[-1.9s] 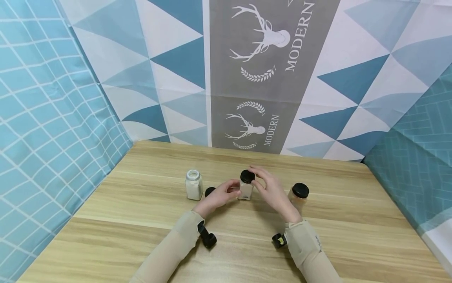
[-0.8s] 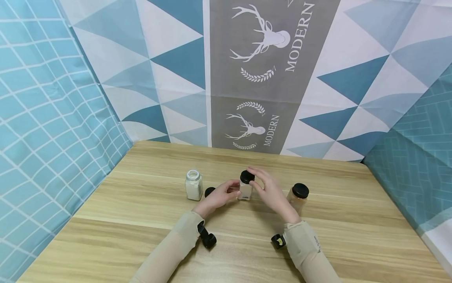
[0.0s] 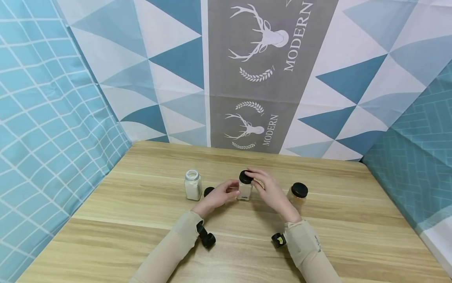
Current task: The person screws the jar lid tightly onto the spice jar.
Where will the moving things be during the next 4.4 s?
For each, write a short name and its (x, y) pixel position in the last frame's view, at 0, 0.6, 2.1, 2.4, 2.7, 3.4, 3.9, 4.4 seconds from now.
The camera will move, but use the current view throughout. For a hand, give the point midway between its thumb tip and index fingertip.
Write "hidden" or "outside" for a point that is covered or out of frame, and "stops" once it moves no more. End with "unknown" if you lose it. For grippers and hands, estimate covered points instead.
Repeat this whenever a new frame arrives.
left hand: (236, 188) (237, 188) (228, 200) (217, 207) (204, 210) (183, 201) (180, 191) (184, 189)
right hand: (244, 179) (244, 179) (245, 171) (235, 174) (222, 182) (205, 191) stops

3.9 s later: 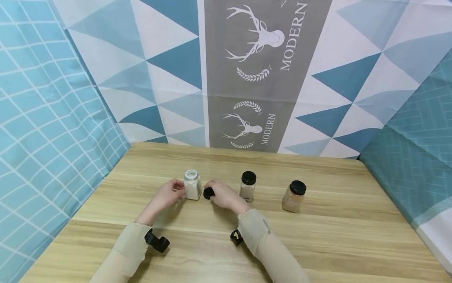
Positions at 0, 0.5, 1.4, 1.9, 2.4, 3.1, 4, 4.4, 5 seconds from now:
black jar lid: (209, 193) (208, 193) (209, 186) (209, 178) (205, 168) (191, 172) stops
right hand: (203, 193) (206, 193) (203, 186) (204, 178) (202, 168) (186, 173) stops

